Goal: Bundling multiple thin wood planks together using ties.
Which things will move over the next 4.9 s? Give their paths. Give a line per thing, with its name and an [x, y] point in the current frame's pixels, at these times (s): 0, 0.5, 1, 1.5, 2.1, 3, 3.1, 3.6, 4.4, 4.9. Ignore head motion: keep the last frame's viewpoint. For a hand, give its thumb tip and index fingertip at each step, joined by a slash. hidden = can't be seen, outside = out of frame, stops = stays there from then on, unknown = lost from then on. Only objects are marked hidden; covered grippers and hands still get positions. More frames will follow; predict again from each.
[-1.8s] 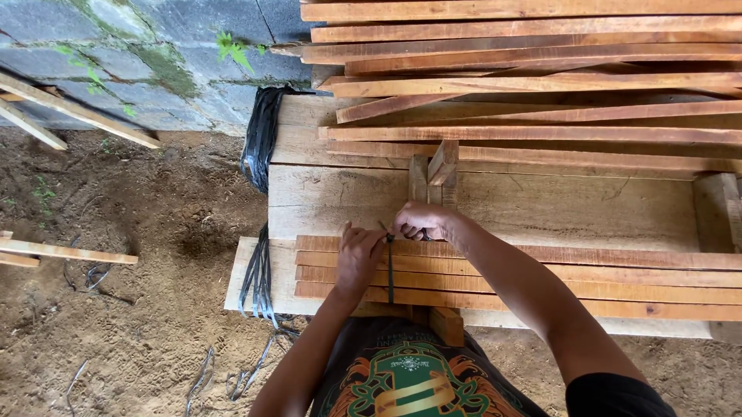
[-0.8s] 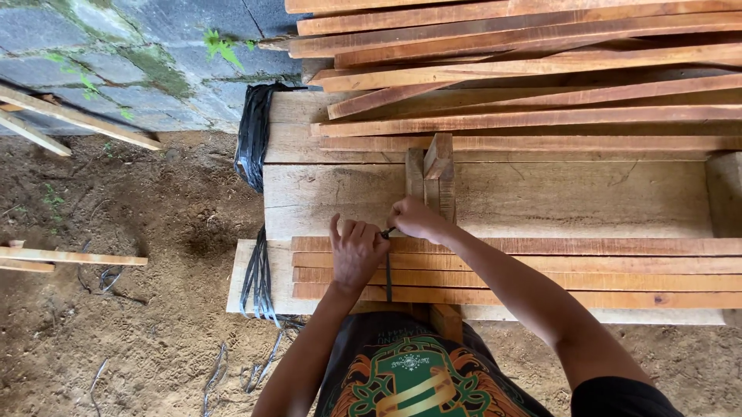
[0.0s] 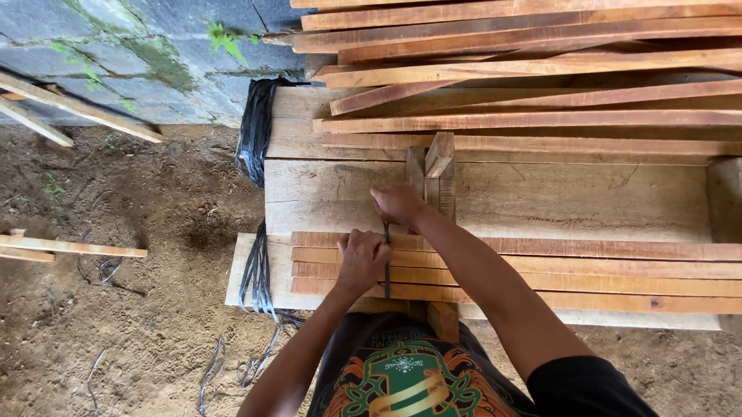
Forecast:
bundle of thin wood planks: [554, 272] [564, 275] [562, 262] [584, 274] stops
black plastic tie strip: [386, 237] [394, 246] [409, 249] stops
black plastic tie strip: hidden hidden hidden hidden [237, 241] [514, 331] [552, 337] [618, 268] outside [719, 230]
left hand: [385, 246]/[381, 256] [337, 250]/[340, 247] [331, 257]/[316, 251] [304, 271]/[311, 270] [242, 252]/[238, 256] [472, 298]/[470, 305] [502, 309]/[496, 311] [585, 261]/[588, 269] [684, 333]/[704, 269] [657, 314]/[689, 258]
right hand: [378, 197]/[376, 195] [393, 187]/[396, 188] [345, 234]/[359, 215] [354, 240]/[363, 225] [353, 240]/[362, 226] [591, 374]/[577, 387] [612, 374]/[595, 364] [655, 286]/[644, 280] outside [689, 222]/[682, 229]

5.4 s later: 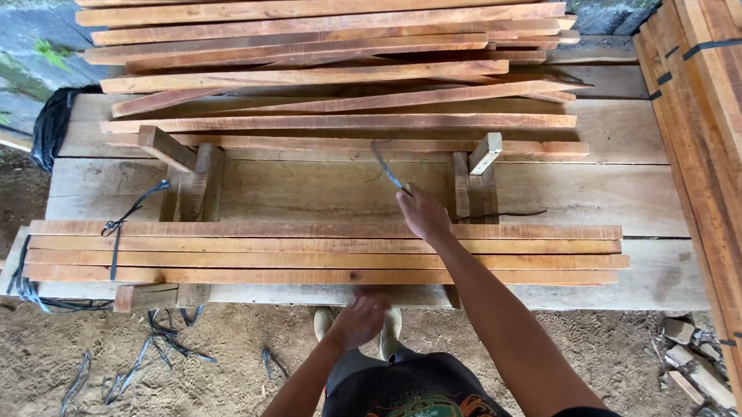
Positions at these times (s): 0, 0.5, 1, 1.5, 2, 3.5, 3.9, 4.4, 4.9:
black plastic tie strip: [415, 199] [404, 220] [415, 284] [409, 303] [416, 235] [421, 221] [418, 230] [414, 226] [411, 231]
left hand: [382, 318]/[386, 306] [402, 266]/[399, 261] [416, 305]/[424, 305] [405, 310]/[416, 297] [409, 258]/[415, 257] [425, 209]/[423, 210] [417, 214]/[422, 226] [399, 211]/[408, 219] [401, 233]/[401, 229]
right hand: [403, 193]/[405, 200] [401, 215]/[414, 205] [414, 207]/[414, 207] [449, 223]/[436, 219] [422, 196]/[412, 191] [429, 207]/[426, 203] [438, 217]/[430, 212] [435, 214]/[431, 210] [430, 183]/[429, 186]

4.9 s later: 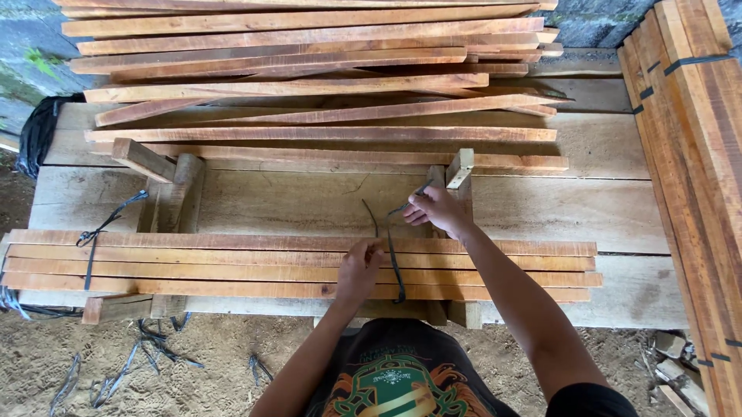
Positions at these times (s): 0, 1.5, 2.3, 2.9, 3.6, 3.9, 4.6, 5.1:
left hand: [379, 249]/[380, 244] [403, 231]/[413, 237] [397, 236]/[403, 250] [390, 229]/[396, 238] [401, 218]/[407, 225] [388, 246]/[396, 251] [398, 249]/[404, 252] [384, 260]/[390, 264]
right hand: [411, 198]/[411, 200] [407, 224]/[406, 217] [418, 244]/[410, 235] [414, 232]/[410, 223] [412, 176]/[413, 182] [404, 169]/[403, 181] [382, 184]/[387, 199] [392, 193]/[391, 207]

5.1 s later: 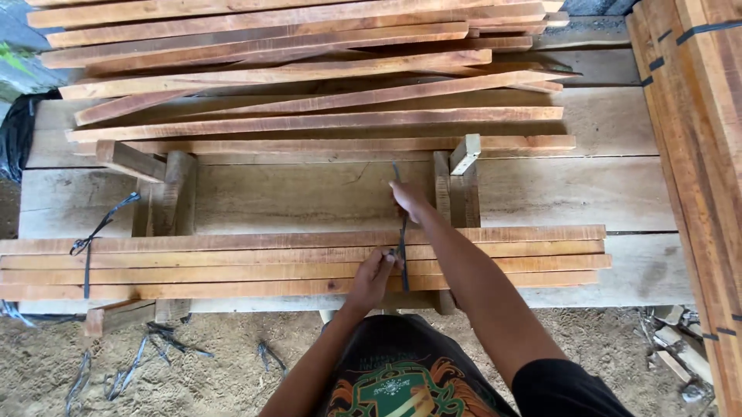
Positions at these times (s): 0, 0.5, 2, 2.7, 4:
left hand: [387, 257]/[394, 260] [400, 188]/[404, 190] [391, 211]/[404, 221] [387, 230]/[397, 238] [391, 236]/[404, 230]
right hand: [393, 183]/[391, 196] [413, 180]/[413, 195] [387, 180]/[399, 185] [383, 187]/[393, 198] [394, 180]/[394, 191]

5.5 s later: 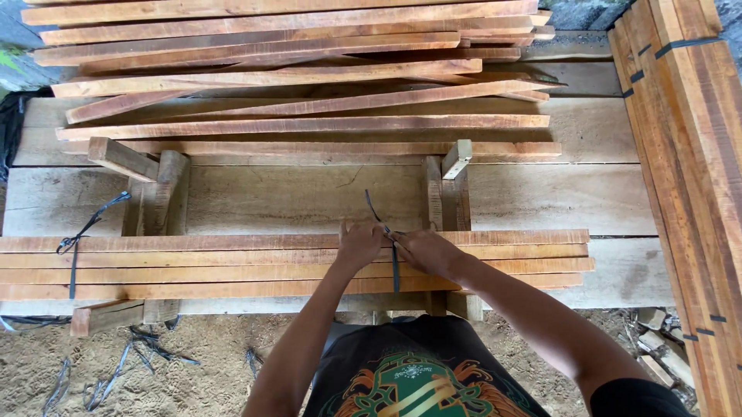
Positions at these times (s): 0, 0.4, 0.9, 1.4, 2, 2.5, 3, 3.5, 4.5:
left hand: [384, 225]/[379, 232] [388, 218]/[384, 235] [391, 230]/[389, 226] [391, 224]/[389, 230] [392, 227]/[390, 232] [367, 231]/[365, 227] [386, 232]/[385, 229] [395, 234]/[384, 228] [384, 247]/[379, 247]
right hand: [396, 247]/[396, 240] [408, 238]/[419, 258] [378, 190]/[372, 206] [398, 231]/[393, 217] [393, 231]/[391, 225] [392, 229]/[390, 234] [390, 229]/[405, 237] [389, 217]/[393, 219] [377, 203]/[382, 203]

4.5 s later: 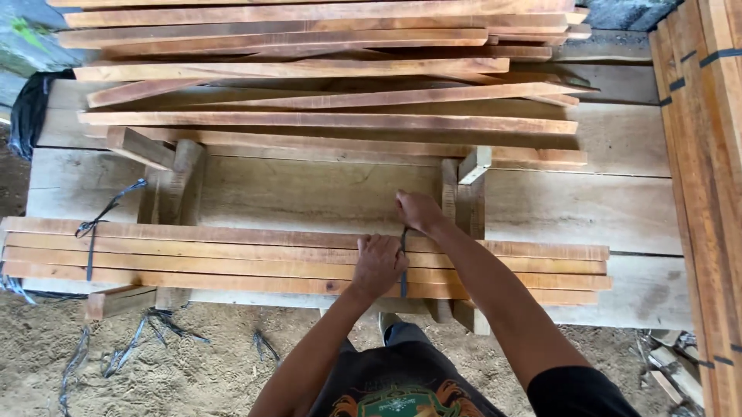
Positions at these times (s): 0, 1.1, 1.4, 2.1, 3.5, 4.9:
bundle of thin wood planks: [301, 262] [292, 263] [285, 242] [283, 211] [302, 224] [301, 218]
black plastic tie strip: [89, 227] [89, 227] [82, 217] [65, 196] [81, 207] [110, 222]
black plastic tie strip: [403, 242] [415, 248] [409, 227] hidden hidden hidden
left hand: [402, 254]/[397, 253] [206, 273]/[230, 245] [200, 246]/[223, 221] [214, 217]/[207, 190] [225, 229]/[229, 199] [235, 234]/[250, 201]
right hand: [397, 206]/[402, 206] [399, 284]/[389, 248] [412, 260]/[403, 226] [388, 229]/[402, 204] [395, 240]/[402, 214] [397, 244]/[375, 208]

